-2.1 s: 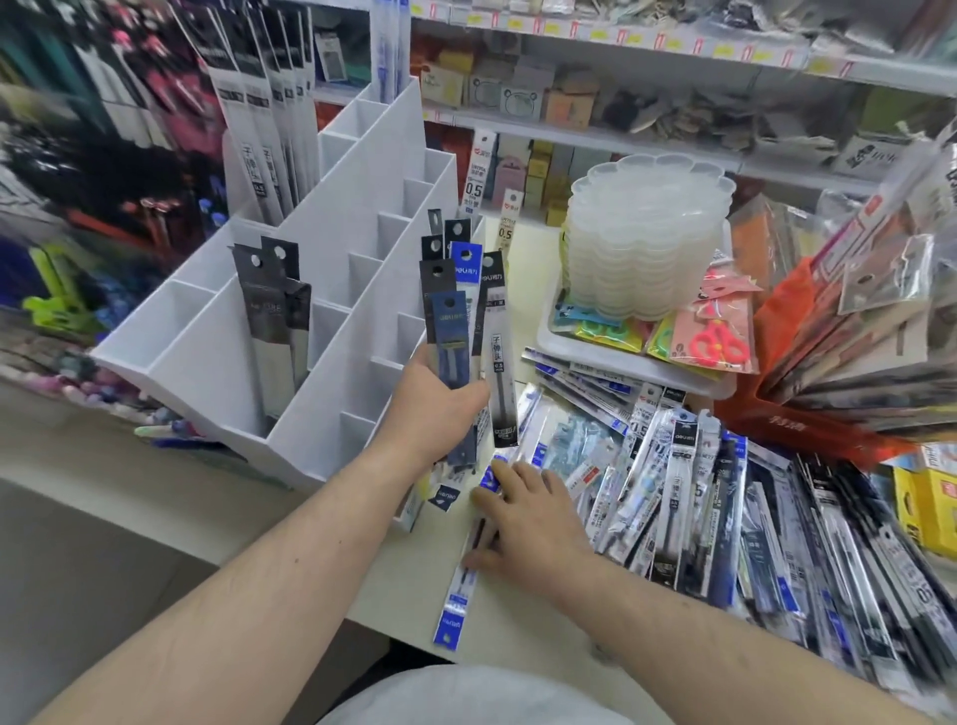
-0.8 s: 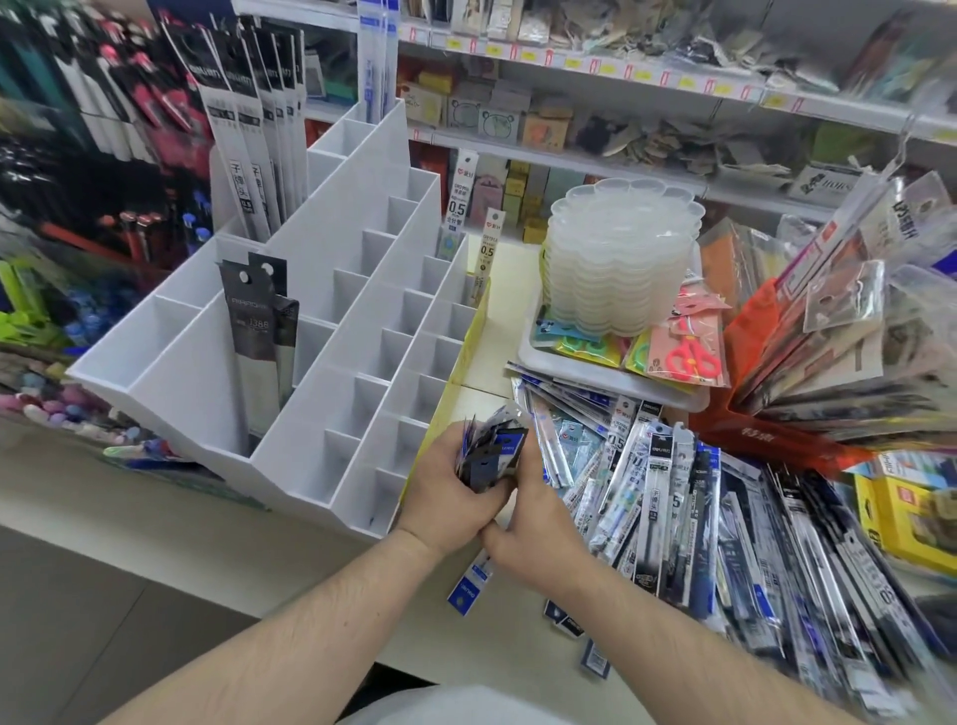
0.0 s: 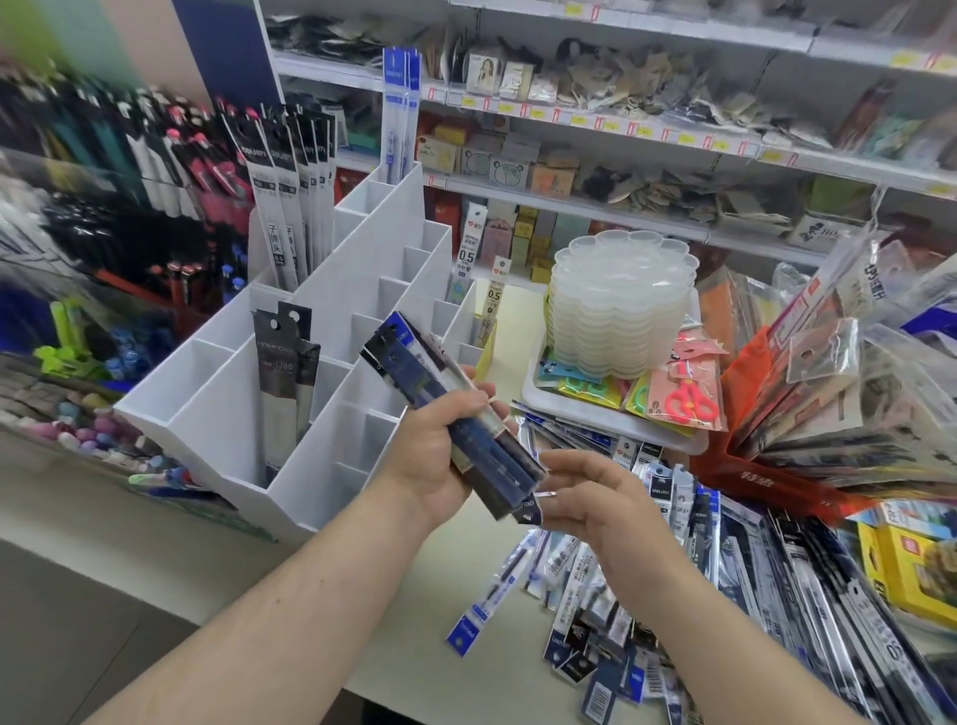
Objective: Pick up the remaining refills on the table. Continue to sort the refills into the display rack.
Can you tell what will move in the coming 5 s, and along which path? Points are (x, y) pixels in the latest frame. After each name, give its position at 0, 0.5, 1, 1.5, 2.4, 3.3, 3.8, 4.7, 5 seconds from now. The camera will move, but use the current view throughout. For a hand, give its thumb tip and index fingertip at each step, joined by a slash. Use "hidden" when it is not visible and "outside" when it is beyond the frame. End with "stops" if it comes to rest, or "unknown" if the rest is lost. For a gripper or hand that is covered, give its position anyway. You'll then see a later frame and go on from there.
bundle of assorted pen refills: (453, 416) (490, 419) (499, 422) (488, 407) (459, 405) (472, 420) (495, 440) (406, 483) (287, 433)
dark blue refill pack: (467, 426) (493, 427) (510, 430) (579, 414) (619, 381) (573, 394) (596, 415) (533, 474) (495, 407)
grey and black refill packs: hidden hidden hidden (491, 414) (570, 391) (513, 420) (546, 437) (475, 486) (422, 420)
blue-topped white refill pack: hidden hidden (528, 383) (517, 397) (490, 400) hidden hidden (431, 447) (316, 425)
black and white refill packs: hidden hidden hidden (466, 369) (436, 364) hidden hidden (403, 446) (284, 401)
left hand: (494, 399)/(482, 374) (535, 406)/(547, 387) (558, 454)/(528, 419) (521, 438)/(536, 409) (499, 429)/(500, 411) (549, 450)/(531, 383) (538, 475)/(568, 410) (475, 491)/(456, 451) (355, 422)/(315, 399)
right hand: (546, 508)/(532, 465) (480, 510)/(492, 488) (531, 414)/(572, 442) (560, 364)/(552, 370) (576, 353)/(560, 356) (506, 405)/(505, 397) (535, 411)/(551, 415) (473, 458)/(476, 454) (433, 379)/(450, 393)

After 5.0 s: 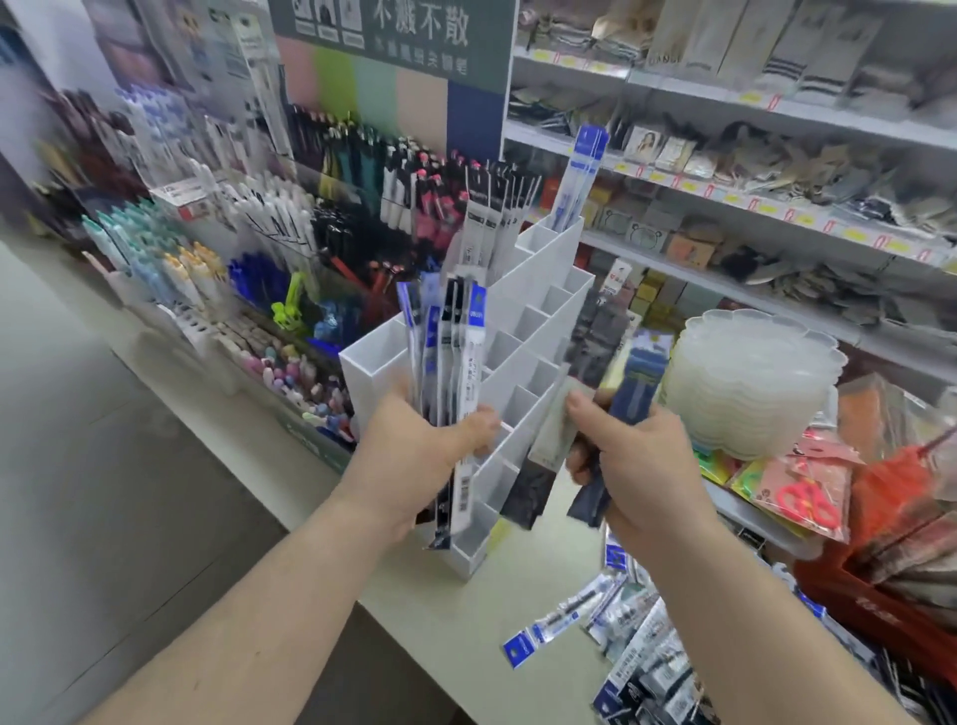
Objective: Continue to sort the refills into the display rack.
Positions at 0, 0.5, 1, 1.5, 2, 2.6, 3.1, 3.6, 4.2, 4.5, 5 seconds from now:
bundle of assorted pen refills: (446, 407) (329, 341) (319, 355) (305, 350) (294, 349) (299, 349) (305, 352) (314, 351) (351, 361) (368, 368) (400, 381)
dark blue refill pack: (618, 433) (518, 339) (464, 379) (472, 311) (392, 302) (394, 312) (394, 312) (394, 312) (492, 215) (545, 363) (473, 434)
grey and black refill packs: (561, 423) (454, 347) (424, 380) (409, 375) (409, 375) (409, 375) (406, 379) (404, 384) (442, 366) stops
blue-topped white refill pack: (468, 407) (357, 343) (346, 361) (332, 352) (319, 349) (324, 350) (331, 352) (341, 351) (375, 382) (393, 383) (428, 393)
black and white refill packs: (450, 381) (334, 322) (324, 333) (310, 326) (295, 321) (300, 325) (308, 328) (318, 331) (354, 346) (371, 350) (399, 363)
left hand: (500, 412)/(469, 388) (382, 353)/(358, 326) (365, 366)/(348, 349) (363, 358)/(342, 342) (341, 351)/(325, 329) (344, 353)/(335, 345) (354, 358)/(344, 351) (368, 360)/(350, 346) (393, 387)/(387, 340) (407, 389)/(404, 354) (454, 397)/(444, 370)
right hand: (568, 397)/(582, 411) (474, 342)/(475, 363) (436, 395)/(465, 421) (481, 258)/(466, 274) (384, 273)/(402, 308) (429, 283)/(437, 282) (431, 329)/(424, 327) (428, 363)/(427, 367) (511, 169)/(500, 188) (573, 328)/(567, 337) (485, 418)/(500, 416)

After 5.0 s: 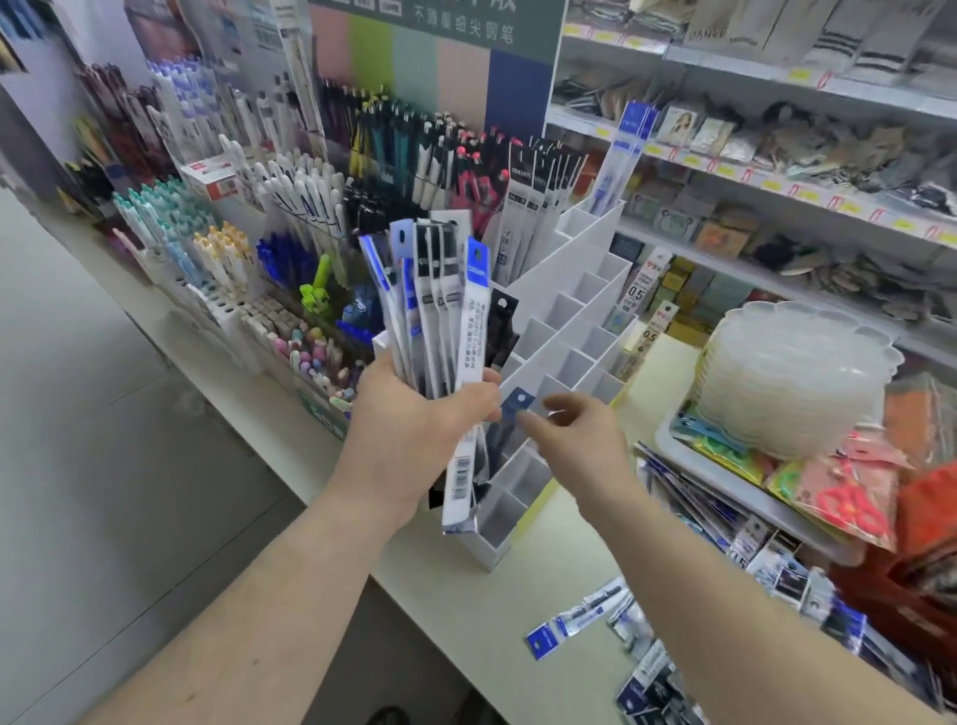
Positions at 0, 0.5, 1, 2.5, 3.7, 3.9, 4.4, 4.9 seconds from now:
bundle of assorted pen refills: (440, 371) (651, 479) (729, 532) (626, 454) (622, 446) (627, 448) (608, 426) (488, 321)
dark blue refill pack: (505, 426) (495, 443) stops
blue-topped white refill pack: (468, 384) (690, 485) (922, 539) (764, 436) (804, 449) (794, 447) (741, 401) (767, 269)
black and white refill packs: (440, 351) (635, 455) (723, 525) (676, 466) (691, 470) (686, 469) (653, 450) (686, 307)
navy-topped clear refill pack: hidden hidden hidden hidden (646, 507) (655, 510) (626, 478) (524, 378)
white 0.5 refill packs: hidden hidden hidden hidden (640, 424) (644, 425) (627, 403) (491, 290)
left hand: (496, 389)/(484, 361) (748, 465)/(718, 482) (785, 568)/(790, 556) (679, 477)/(675, 454) (710, 471)/(676, 446) (682, 484)/(681, 456) (674, 461)/(641, 425) (538, 325)/(530, 297)
right hand: (519, 410)/(533, 408) (668, 461)/(675, 449) (843, 543)/(848, 521) (692, 452)/(703, 480) (710, 462)/(735, 482) (698, 457)/(706, 457) (665, 430)/(697, 463) (678, 297)/(704, 313)

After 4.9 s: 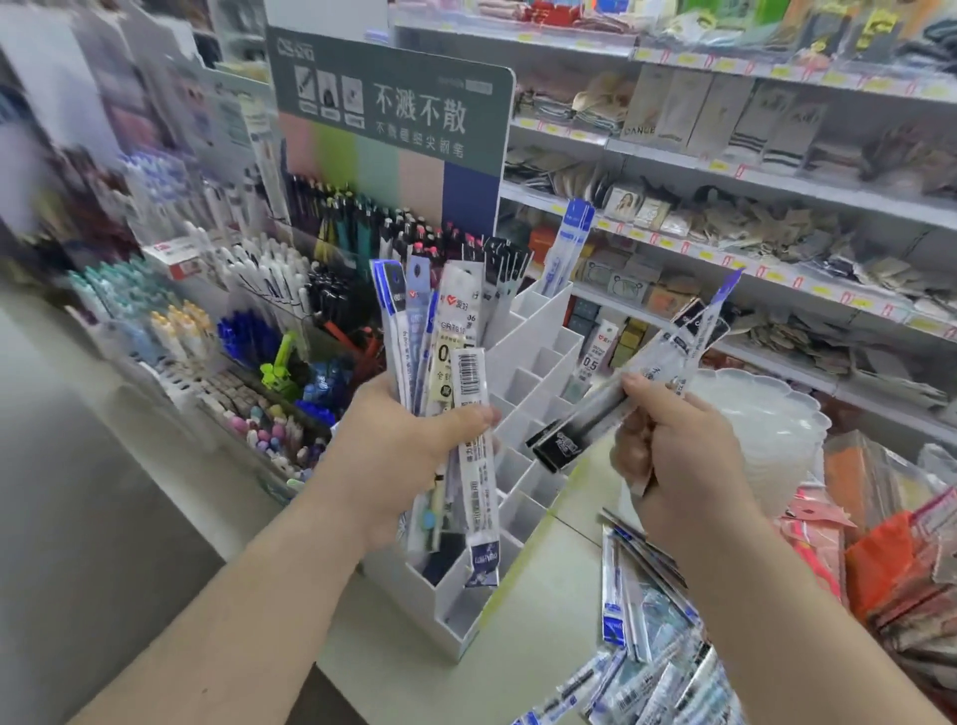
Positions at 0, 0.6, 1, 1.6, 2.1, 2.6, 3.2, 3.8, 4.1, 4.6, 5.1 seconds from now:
bundle of assorted pen refills: (441, 411) (353, 354) (348, 355) (357, 356) (369, 347) (403, 288) (411, 298) (436, 286) (560, 372) (623, 476) (581, 471)
blue-topped white refill pack: (691, 359) (563, 230) (504, 245) (467, 289) (496, 284) (611, 249) (568, 240) stops
black and white refill packs: (628, 386) (531, 267) (483, 273) (478, 291) (464, 303) stops
navy-topped clear refill pack: (477, 466) (380, 399) (363, 397) (367, 401) (380, 395) (425, 329) (431, 337) (462, 338) (583, 426) (664, 533) (726, 503)
white 0.5 refill packs: (444, 381) (353, 340) (352, 341) (361, 343) (373, 333) (403, 275) (410, 286) (440, 273) (565, 352) (630, 470) (604, 469)
left hand: (489, 414)/(481, 387) (386, 333)/(388, 321) (381, 330)/(388, 330) (390, 332)/(395, 328) (401, 319)/(408, 316) (438, 260)/(445, 255) (442, 269)/(453, 262) (477, 261)/(489, 261) (603, 347)/(620, 365) (672, 468)/(693, 497) (616, 478)/(617, 487)
right hand: (618, 381)/(641, 397) (512, 268)/(520, 289) (479, 278)/(495, 313) (457, 326)/(464, 347) (459, 327)/(489, 359) (601, 266)/(596, 268) (554, 266)/(551, 281) (567, 284)/(567, 276) (632, 401)/(639, 346) (692, 517)/(670, 492) (728, 483)/(710, 495)

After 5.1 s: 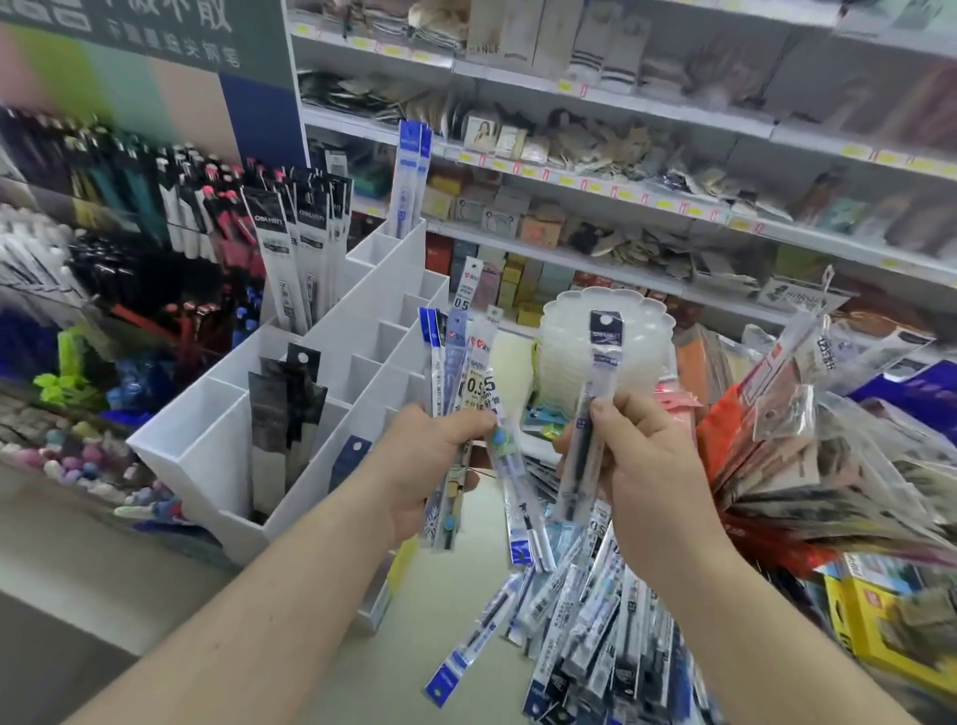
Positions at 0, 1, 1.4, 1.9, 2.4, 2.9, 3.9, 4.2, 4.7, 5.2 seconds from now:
bundle of assorted pen refills: (456, 419) (468, 498) (469, 485) (469, 483) (481, 471) (477, 459) (465, 468) (461, 458) (464, 460) (454, 441)
navy-topped clear refill pack: (589, 419) (563, 457) (577, 473) (590, 455) (624, 425) (660, 411) (624, 416) (619, 422) (606, 417) (609, 399)
white 0.5 refill packs: (478, 411) (515, 462) (529, 470) (531, 467) (550, 450) (601, 431) (568, 438) (549, 451) (539, 432) (539, 413)
cream 0.5 refill pack: hidden hidden (498, 464) (508, 460) (527, 442) (532, 437) (520, 412) (512, 440) (480, 424) (452, 410)
left hand: (491, 418)/(493, 426) (528, 467)/(553, 480) (494, 481)/(501, 464) (515, 475)/(513, 451) (542, 512)/(536, 453) (533, 489)/(530, 431) (521, 490)/(525, 442) (508, 462)/(516, 418) (499, 433)/(523, 424) (514, 444)/(516, 426)
right hand: (590, 399)/(574, 415) (513, 459)/(522, 471) (527, 477)/(536, 484) (534, 463)/(543, 473) (540, 442)/(556, 432) (603, 434)/(574, 421) (558, 432)/(545, 452) (551, 458)/(524, 421) (525, 441)/(540, 447) (532, 412)/(544, 412)

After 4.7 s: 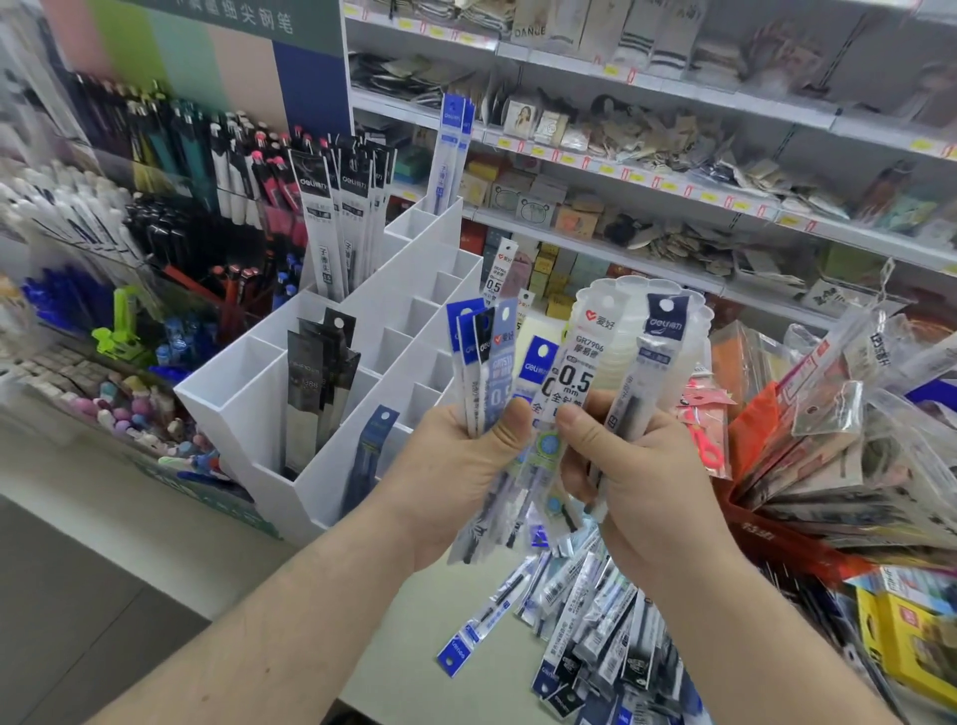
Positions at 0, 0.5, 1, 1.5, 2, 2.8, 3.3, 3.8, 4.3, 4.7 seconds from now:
bundle of assorted pen refills: (490, 431) (482, 412) (450, 356) (433, 327) (426, 336) (452, 365) (434, 358) (428, 362) (434, 378) (300, 381)
navy-topped clear refill pack: (639, 396) (642, 378) (645, 323) (564, 251) (499, 289) (518, 302) (599, 293) (530, 327) (527, 369) (474, 321)
white 0.5 refill packs: (568, 407) (570, 387) (583, 321) (533, 259) (491, 279) stops
cream 0.5 refill pack: (508, 396) (481, 382) (457, 370) (440, 328) (429, 334) (492, 378) (552, 298) (508, 329) (503, 320) hidden
left hand: (528, 404)/(551, 400) (542, 418)/(545, 402) (482, 365)/(488, 366) (460, 339)/(473, 323) (450, 356)/(469, 324) (498, 386)/(507, 369) (467, 347)/(477, 340) (462, 349)/(474, 343) (470, 371)/(485, 371) (345, 368)/(356, 376)
right hand: (553, 416)/(568, 422) (561, 388)/(574, 389) (577, 332)/(589, 341) (529, 264)/(534, 276) (479, 299)/(480, 311) (473, 353)/(498, 354) (562, 302)/(560, 303) (511, 347)/(502, 352) (524, 351)/(509, 365) (469, 323)/(480, 354)

